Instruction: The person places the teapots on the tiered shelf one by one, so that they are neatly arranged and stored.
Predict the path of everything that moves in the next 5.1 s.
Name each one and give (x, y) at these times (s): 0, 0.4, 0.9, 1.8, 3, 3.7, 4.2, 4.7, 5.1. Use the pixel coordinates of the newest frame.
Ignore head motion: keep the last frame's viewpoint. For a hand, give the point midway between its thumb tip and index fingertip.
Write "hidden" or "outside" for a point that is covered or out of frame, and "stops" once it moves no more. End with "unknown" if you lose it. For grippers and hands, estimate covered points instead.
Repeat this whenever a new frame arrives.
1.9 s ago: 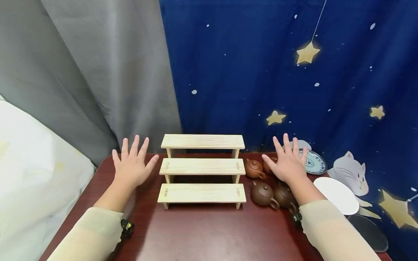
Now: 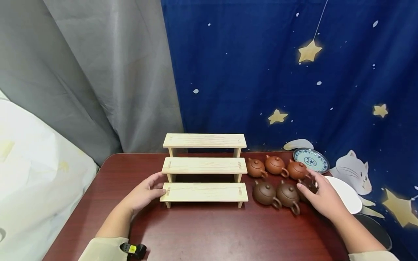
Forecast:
squat dark brown clay teapot: (308, 187) (308, 187) (307, 189) (288, 167) (203, 134) (196, 136) stops
right hand: (299, 177) (301, 186) (304, 190) (284, 166) (198, 133) (191, 134) (208, 136) (244, 154) (273, 168)

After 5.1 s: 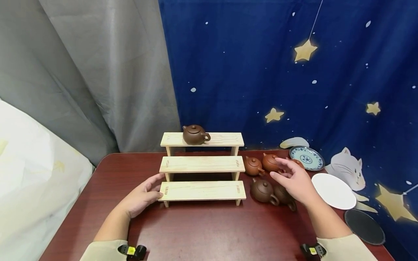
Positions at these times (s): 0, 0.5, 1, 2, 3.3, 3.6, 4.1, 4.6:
tall dark brown clay teapot: (283, 194) (283, 194) (284, 191) (288, 180) (224, 132) stops
right hand: (270, 165) (283, 180) (281, 191) (282, 178) (221, 128) (221, 128) (238, 139) (251, 164)

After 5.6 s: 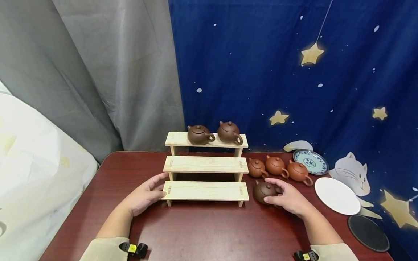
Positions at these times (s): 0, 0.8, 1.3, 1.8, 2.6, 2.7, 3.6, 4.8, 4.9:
round dark brown clay teapot: (265, 192) (269, 186) (238, 169) (201, 161) (196, 160) stops
right hand: (261, 189) (265, 183) (233, 167) (196, 159) (198, 158) (202, 159) (253, 166) (299, 164) (297, 165)

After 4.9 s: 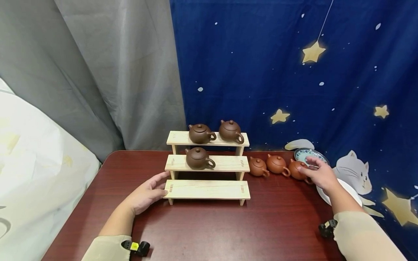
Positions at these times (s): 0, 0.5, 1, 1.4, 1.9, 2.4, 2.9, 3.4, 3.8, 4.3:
reddish clay teapot: (298, 170) (299, 170) (299, 169) (301, 165) (284, 160) (258, 160) (238, 160) (233, 159) stops
right hand: (299, 163) (295, 167) (294, 168) (296, 164) (279, 158) (252, 158) (233, 158) (227, 157) (235, 158) (256, 159)

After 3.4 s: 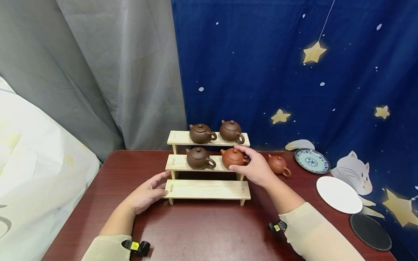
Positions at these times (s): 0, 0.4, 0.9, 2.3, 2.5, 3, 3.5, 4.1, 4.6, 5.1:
reddish clay teapot: (277, 165) (277, 165) hidden (276, 164) (276, 164) (278, 164) (282, 168) (269, 176) (246, 185) (219, 187)
right hand: (228, 157) (236, 158) (257, 160) (271, 161) (271, 162) (273, 163) (277, 165) (263, 174) (238, 184) (211, 186)

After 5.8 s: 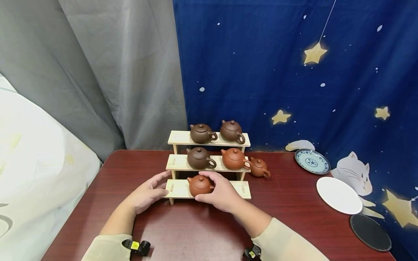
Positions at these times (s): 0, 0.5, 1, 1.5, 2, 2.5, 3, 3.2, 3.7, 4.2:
right hand: (193, 185) (195, 184) (223, 181) (258, 175) (263, 167) (260, 163) (255, 162) (253, 162) (252, 164) (258, 166)

